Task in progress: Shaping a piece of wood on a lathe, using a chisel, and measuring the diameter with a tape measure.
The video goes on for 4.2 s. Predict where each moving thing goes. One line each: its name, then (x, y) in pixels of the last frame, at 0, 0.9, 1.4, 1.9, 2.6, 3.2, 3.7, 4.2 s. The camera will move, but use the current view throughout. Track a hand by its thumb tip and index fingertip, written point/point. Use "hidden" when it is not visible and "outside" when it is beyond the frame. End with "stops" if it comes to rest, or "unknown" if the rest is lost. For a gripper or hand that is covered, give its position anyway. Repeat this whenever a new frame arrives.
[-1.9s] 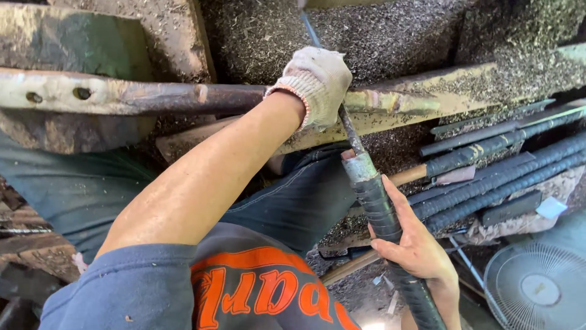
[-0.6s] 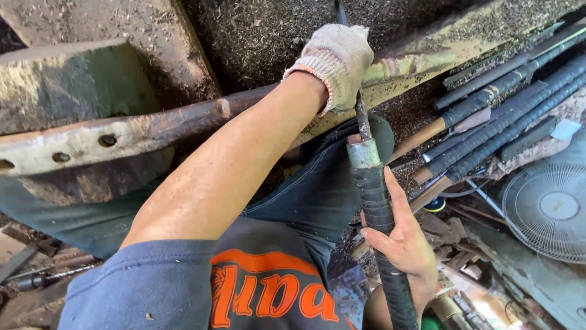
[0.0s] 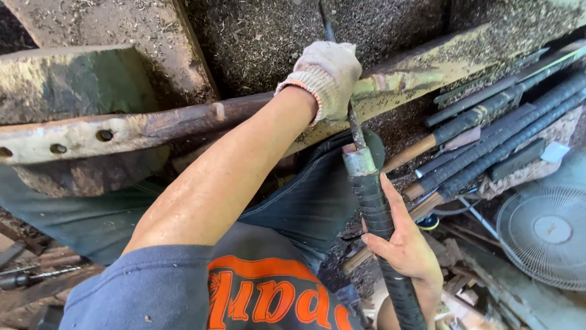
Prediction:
black-wrapped chisel with metal ferrule: (373, 204) outside (536, 192) (538, 119) stops
black-wrapped chisel with long wooden handle: (504, 149) (504, 149) (504, 149) (504, 149) (501, 171) (526, 145) stops
steel ruler: hidden hidden hidden hidden (503, 185) (496, 180) (321, 73) (331, 6)
notched wooden tool-rest bar with holes: (218, 114) (218, 114) (218, 114) (228, 95) (243, 68) (344, 119) (288, 100) (288, 100)
right hand: (364, 242)/(381, 176) outside (530, 206)/(548, 186) (444, 189)/(477, 197) (449, 198)/(433, 194) (450, 217)/(448, 215) (469, 201)/(467, 201) outside

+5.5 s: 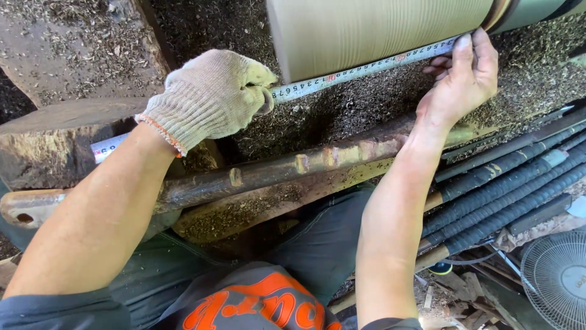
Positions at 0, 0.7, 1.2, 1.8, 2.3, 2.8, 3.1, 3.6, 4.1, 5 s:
black-wrapped chisel with metal ferrule: (517, 181) (517, 181) (517, 181) (517, 181) (518, 179) (421, 302) (348, 315) (335, 296) (324, 287) (333, 284)
steel ruler: (288, 92) (351, 200) (388, 163) (511, 178) (516, 168) stops
notched wooden tool-rest bar with holes: (235, 179) (235, 179) (235, 179) (206, 150) (183, 133) (203, 167) (244, 143) (249, 132) (250, 142) (261, 141)
left hand: (260, 93)/(271, 81) (361, 245)/(365, 228) (316, 290)/(337, 273) (186, 181)/(219, 124) (188, 171)/(212, 103) (345, 77)/(322, 2) (294, 173)/(301, 116) (323, 128)/(360, 117) (318, 136)/(329, 124) (319, 140)/(330, 128)
right hand: (468, 37)/(476, 24) (369, 243)/(370, 232) (345, 274)/(353, 264) (398, 215)/(432, 217) (447, 227)/(435, 222) outside/(386, 314) outside/(350, 295) outside/(334, 287) outside/(328, 289) outside/(333, 286)

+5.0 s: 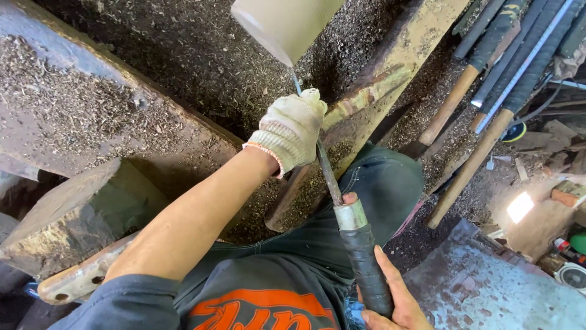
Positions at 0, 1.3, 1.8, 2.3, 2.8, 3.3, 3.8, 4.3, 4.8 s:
notched wooden tool-rest bar with holes: (261, 160) (253, 171) (252, 169) (254, 172) (258, 172) (258, 172) (261, 171) (260, 168) (265, 164)
left hand: (309, 138)/(313, 123) (309, 141)/(310, 117) (310, 140)/(312, 116) (308, 146)/(312, 124) (309, 150)/(308, 128) (309, 149)/(310, 126) (312, 146)/(313, 124) (309, 144)/(308, 125) (311, 149)/(306, 127)
right hand: (364, 316)/(376, 250) (366, 323)/(379, 257) (371, 320)/(384, 255) (372, 319)/(382, 252) (375, 320)/(385, 254) (375, 317)/(382, 254) (378, 314)/(381, 257) (374, 308)/(376, 255) (376, 310)/(377, 256)

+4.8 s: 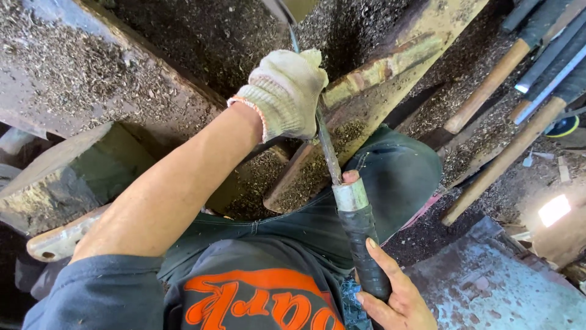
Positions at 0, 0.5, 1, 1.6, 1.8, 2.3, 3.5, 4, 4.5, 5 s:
black-wrapped chisel with metal ferrule: (361, 237) (365, 234) (367, 233) (371, 232) (371, 229) (371, 227) (376, 219) (378, 215) (375, 217) (391, 217)
notched wooden tool-rest bar with holes: (252, 139) (254, 143) (257, 142) (260, 142) (258, 139) (257, 140) (244, 147) (241, 157) (239, 158) (238, 153)
left hand: (302, 125)/(298, 100) (305, 125)/(302, 99) (306, 126)/(302, 100) (307, 124)/(308, 95) (302, 126)/(308, 97) (304, 129)/(310, 96) (320, 112)/(309, 86) (316, 135)/(326, 84) (314, 135)/(325, 84) (325, 110)/(318, 87)
right hand: (362, 302)/(369, 247) (367, 297)/(369, 246) (367, 291)/(370, 242) (370, 292)/(371, 243) (370, 290)/(372, 242) (370, 284)/(372, 239) (378, 276)/(379, 230) (384, 273)/(384, 226) (379, 272)/(380, 226) (399, 280)/(397, 228)

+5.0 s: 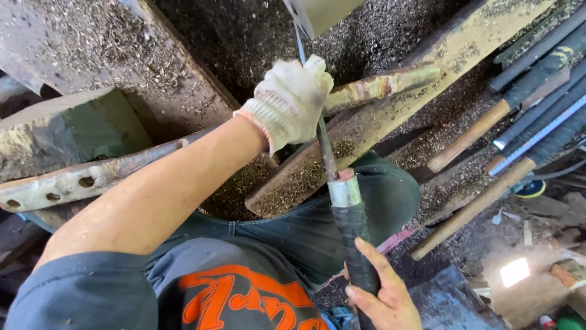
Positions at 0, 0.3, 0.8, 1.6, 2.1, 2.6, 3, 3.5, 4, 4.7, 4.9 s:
black-wrapped chisel with metal ferrule: (353, 229) (348, 227) (348, 226) (350, 222) (350, 219) (350, 219) (350, 215) (353, 211) (439, 215) (453, 151) (453, 151)
steel ruler: (548, 131) (548, 131) (548, 131) (548, 131) (548, 131) (548, 131) (548, 131) (548, 131) (548, 131) outside outside
notched wooden tool-rest bar with holes: (215, 136) (212, 139) (212, 138) (210, 139) (208, 137) (205, 140) (203, 139) (201, 133) (224, 136) stops
left hand: (309, 113)/(306, 89) (303, 124)/(304, 100) (304, 126)/(302, 100) (301, 124)/(301, 100) (305, 123)/(305, 98) (307, 124)/(309, 91) (300, 123)/(302, 98) (309, 127)/(315, 85) (279, 9)/(262, 4) (288, 61)/(262, 32) (282, 130)/(252, 86)
right hand: (350, 296)/(358, 245) (346, 292)/(356, 242) (345, 289)/(354, 240) (348, 282)/(357, 233) (347, 277)/(356, 230) (347, 274)/(357, 228) (348, 273)/(358, 222) (351, 269)/(360, 219) (418, 250)/(415, 224) (482, 192)/(483, 185) (490, 174)/(500, 181)

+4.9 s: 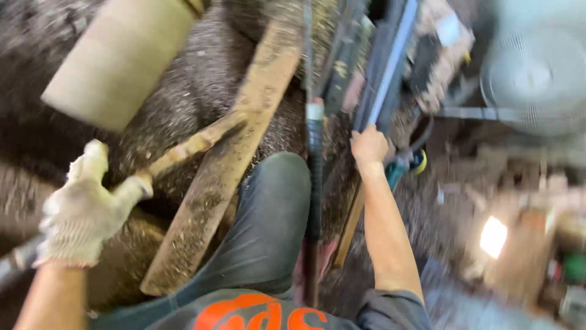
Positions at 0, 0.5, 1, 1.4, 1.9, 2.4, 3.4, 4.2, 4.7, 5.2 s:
steel ruler: (399, 41) outside outside outside outside (2, 93) (6, 94) (138, 29) outside outside
notched wooden tool-rest bar with holes: (87, 218) (100, 212) (87, 221) stops
left hand: (134, 174)/(89, 155) (123, 226)/(79, 227) (39, 165)/(37, 152) (30, 129)/(44, 119) (20, 120)/(29, 111) (18, 127)/(31, 118) (24, 128)/(37, 114) outside (123, 76)/(134, 68) (110, 59)/(119, 62)
right hand: (357, 129)/(369, 130) (344, 105)/(346, 102) (139, 78)/(129, 51) outside outside outside outside outside outside outside

